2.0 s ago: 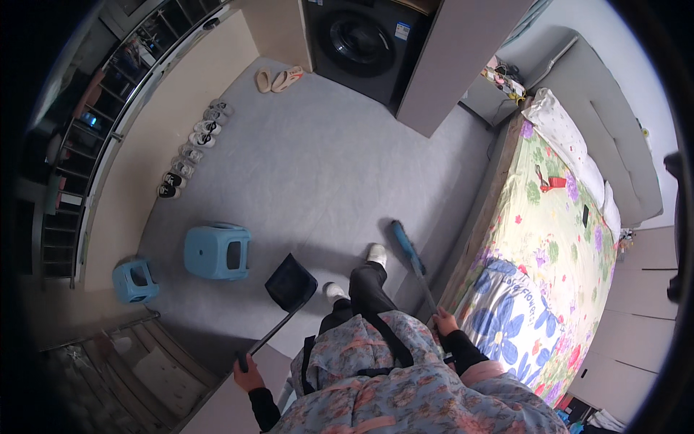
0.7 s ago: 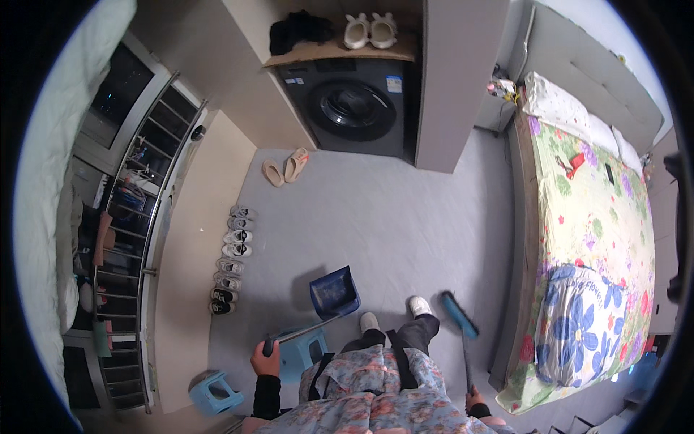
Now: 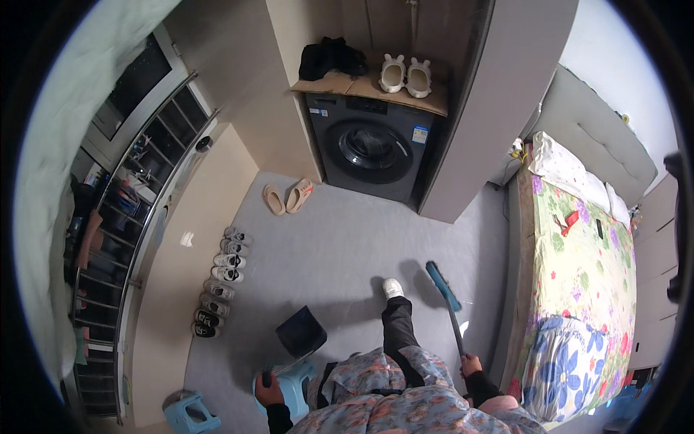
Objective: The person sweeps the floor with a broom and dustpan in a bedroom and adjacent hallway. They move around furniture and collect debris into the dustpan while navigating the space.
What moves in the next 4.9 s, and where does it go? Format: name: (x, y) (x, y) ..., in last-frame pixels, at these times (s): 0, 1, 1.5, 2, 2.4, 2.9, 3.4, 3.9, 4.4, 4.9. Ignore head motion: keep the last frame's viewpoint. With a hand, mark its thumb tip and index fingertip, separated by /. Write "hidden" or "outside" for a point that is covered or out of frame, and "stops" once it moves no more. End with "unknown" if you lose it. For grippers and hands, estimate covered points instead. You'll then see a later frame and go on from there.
blue broom with gray handle: (444, 288) (412, 221) (393, 189) (382, 184) (379, 216) (355, 256) (336, 187) (337, 199) (360, 252) (430, 335)
dark blue long-handled dustpan: (301, 333) (345, 260) (327, 271) (335, 301) (347, 308) (322, 337) (333, 355) (386, 349) (461, 340) (513, 346)
left hand: (272, 373)/(266, 374) (293, 328)/(291, 334) (305, 334)/(300, 339) (320, 369)/(319, 376) (326, 383)/(324, 388) (340, 395)/(339, 400) (389, 403)/(395, 408) (467, 381)/(474, 382) (536, 335)/(541, 332) (565, 310)/(568, 306)
right hand: (463, 357)/(461, 358) (447, 274)/(451, 273) (426, 233)/(430, 235) (404, 216)/(407, 217) (404, 256)/(407, 256) (406, 264)/(410, 263) (372, 202)/(376, 201) (368, 206)/(374, 205) (399, 235)/(398, 235) (458, 296)/(454, 298)

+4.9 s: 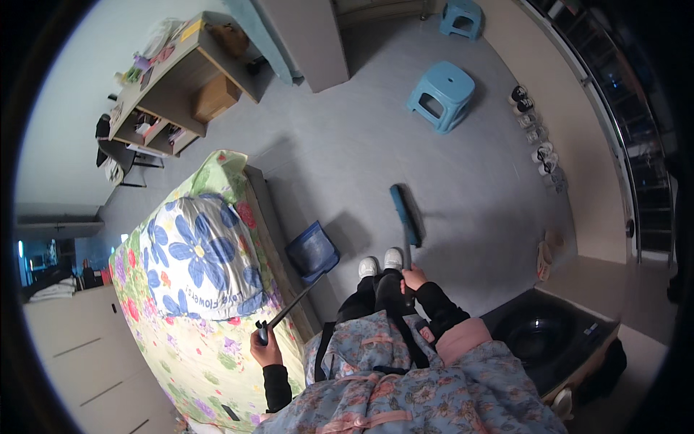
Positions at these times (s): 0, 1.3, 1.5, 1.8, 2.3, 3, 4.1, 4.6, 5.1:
blue broom with gray handle: (404, 216) (436, 279) (416, 257) (356, 197) (288, 144) (324, 169) (342, 72) (386, 42) (383, 3)
dark blue long-handled dustpan: (312, 253) (294, 133) (287, 120) (253, 107) (207, 111) (188, 113) (221, 95) (302, 80) (332, 38)
left hand: (269, 326)/(266, 332) (217, 193)/(215, 198) (200, 172)/(199, 176) (177, 167)/(176, 169) (147, 181)/(147, 185) (145, 193)/(145, 196) (184, 143)/(180, 149) (243, 100)/(236, 108) (287, 56)/(278, 63)
right hand: (404, 270)/(405, 266) (424, 311)/(416, 314) (391, 292)/(388, 295) (328, 245)/(329, 246) (285, 179)/(282, 183) (319, 193)/(315, 197) (371, 116)/(373, 124) (421, 88)/(423, 92) (426, 33)/(426, 35)

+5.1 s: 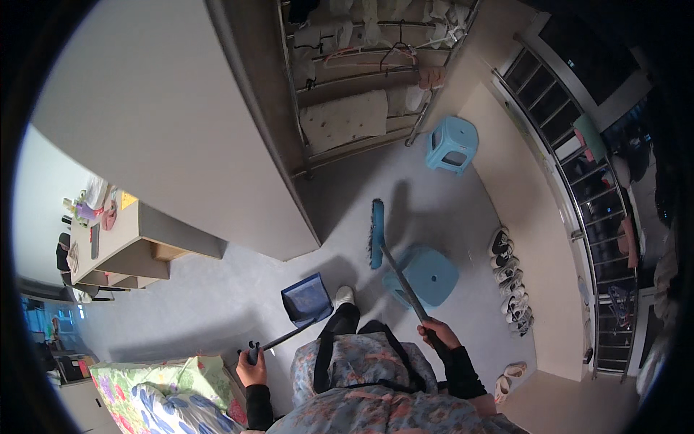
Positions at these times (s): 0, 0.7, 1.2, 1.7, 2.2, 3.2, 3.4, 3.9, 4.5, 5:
blue broom with gray handle: (377, 234) (410, 160) (393, 146) (356, 157) (338, 159) (346, 181) (346, 168) (330, 188) (350, 230) (353, 273)
dark blue long-handled dustpan: (307, 301) (309, 266) (328, 274) (319, 272) (314, 286) (312, 290) (315, 291) (314, 287) (309, 304) (312, 327)
left hand: (260, 351)/(251, 354) (285, 361)/(287, 370) (321, 361)/(315, 368) (315, 367)/(310, 374) (310, 377)/(305, 385) (310, 388)/(303, 392) (313, 386)/(304, 390) (310, 379)/(306, 389) (294, 398)/(289, 400) (305, 413)/(301, 420)
right hand: (425, 323)/(423, 324) (414, 203)/(414, 209) (393, 197)/(396, 198) (372, 229)/(379, 220) (382, 221)/(383, 211) (401, 248)/(405, 246) (386, 230)/(388, 226) (375, 257)/(377, 250) (399, 306)/(401, 299) (411, 336)/(413, 324)

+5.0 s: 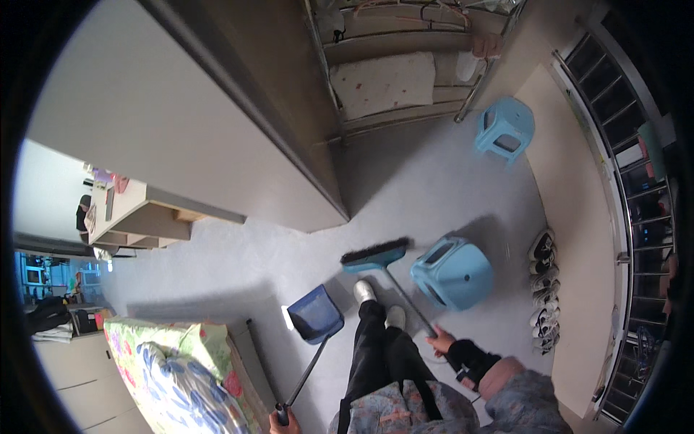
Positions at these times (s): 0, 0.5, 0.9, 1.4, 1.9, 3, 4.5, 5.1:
blue broom with gray handle: (376, 258) (390, 234) (388, 233) (317, 304) (264, 332) (297, 328) (276, 317) (300, 346)
dark blue long-handled dustpan: (316, 316) (314, 350) (285, 360) (238, 364) (226, 378) (224, 373) (228, 381) (246, 380)
left hand: (288, 409)/(283, 415) (278, 433)/outside (248, 432)/(243, 433) (214, 418)/(211, 420) (220, 424)/(216, 424) stops
right hand: (427, 341)/(432, 328) (428, 323)/(430, 312) (388, 313)/(397, 304) (329, 368)/(332, 369) (318, 372)/(325, 381) (352, 366)/(357, 376) (348, 368)/(347, 383) (300, 384)/(298, 389)

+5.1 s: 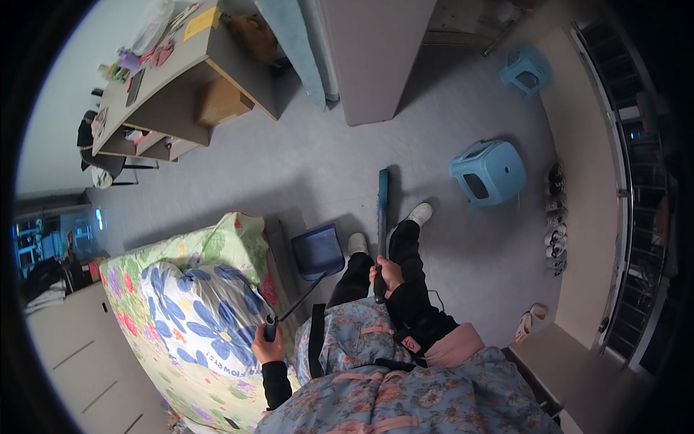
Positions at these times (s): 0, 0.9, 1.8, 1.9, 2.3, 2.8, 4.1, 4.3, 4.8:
blue broom with gray handle: (384, 204) (396, 199) (396, 158) (402, 164) (416, 202) (324, 196) (420, 212) (483, 246) (541, 262)
dark blue long-handled dustpan: (318, 253) (321, 232) (302, 247) (295, 249) (287, 258) (297, 266) (341, 264) (378, 255) (465, 236)
left hand: (278, 324)/(268, 326) (282, 314)/(272, 317) (278, 318)/(268, 317) (275, 317)/(266, 316) (272, 326)/(263, 326) (274, 332)/(265, 330) (300, 320)/(287, 317) (324, 300)/(312, 299) (410, 258)/(396, 260)
right hand: (380, 253)/(377, 261) (383, 241)/(380, 248) (486, 257)/(486, 268) (482, 266)/(483, 273) (423, 261)/(423, 266) (378, 260)/(379, 265) (459, 301)/(455, 310) (483, 331)/(478, 337) (527, 324)/(523, 328)

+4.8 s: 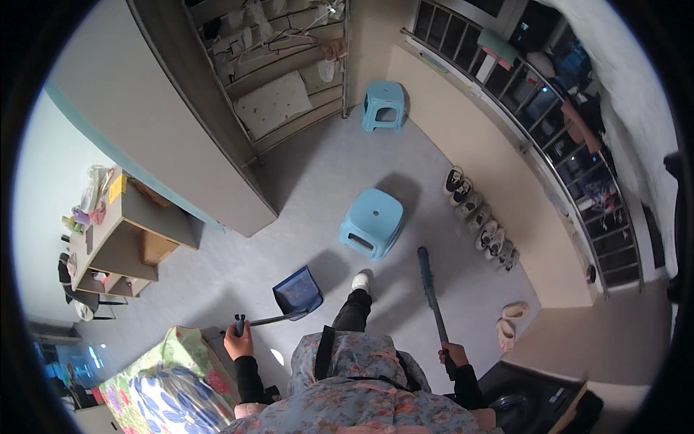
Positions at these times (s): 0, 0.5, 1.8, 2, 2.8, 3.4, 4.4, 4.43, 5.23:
blue broom with gray handle: (427, 278) (426, 193) (421, 130) (421, 138) (425, 149) (425, 148) (433, 180) (434, 181) (435, 239)
dark blue long-handled dustpan: (298, 294) (321, 249) (368, 239) (372, 226) (383, 222) (385, 224) (390, 218) (390, 218) (351, 288)
left hand: (247, 324)/(241, 328) (292, 297)/(287, 303) (378, 307)/(374, 320) (380, 296)/(377, 307) (389, 287)/(388, 297) (390, 289)/(392, 300) (369, 270)/(364, 283) (367, 270)/(362, 282) (311, 370)/(307, 377)
right hand: (443, 343)/(442, 349) (469, 250)/(470, 256) (446, 168)/(445, 167) (452, 180)/(452, 177) (458, 189)/(456, 187) (457, 189)/(455, 186) (476, 233)/(475, 226) (477, 236)/(476, 229) (466, 309)/(467, 301)

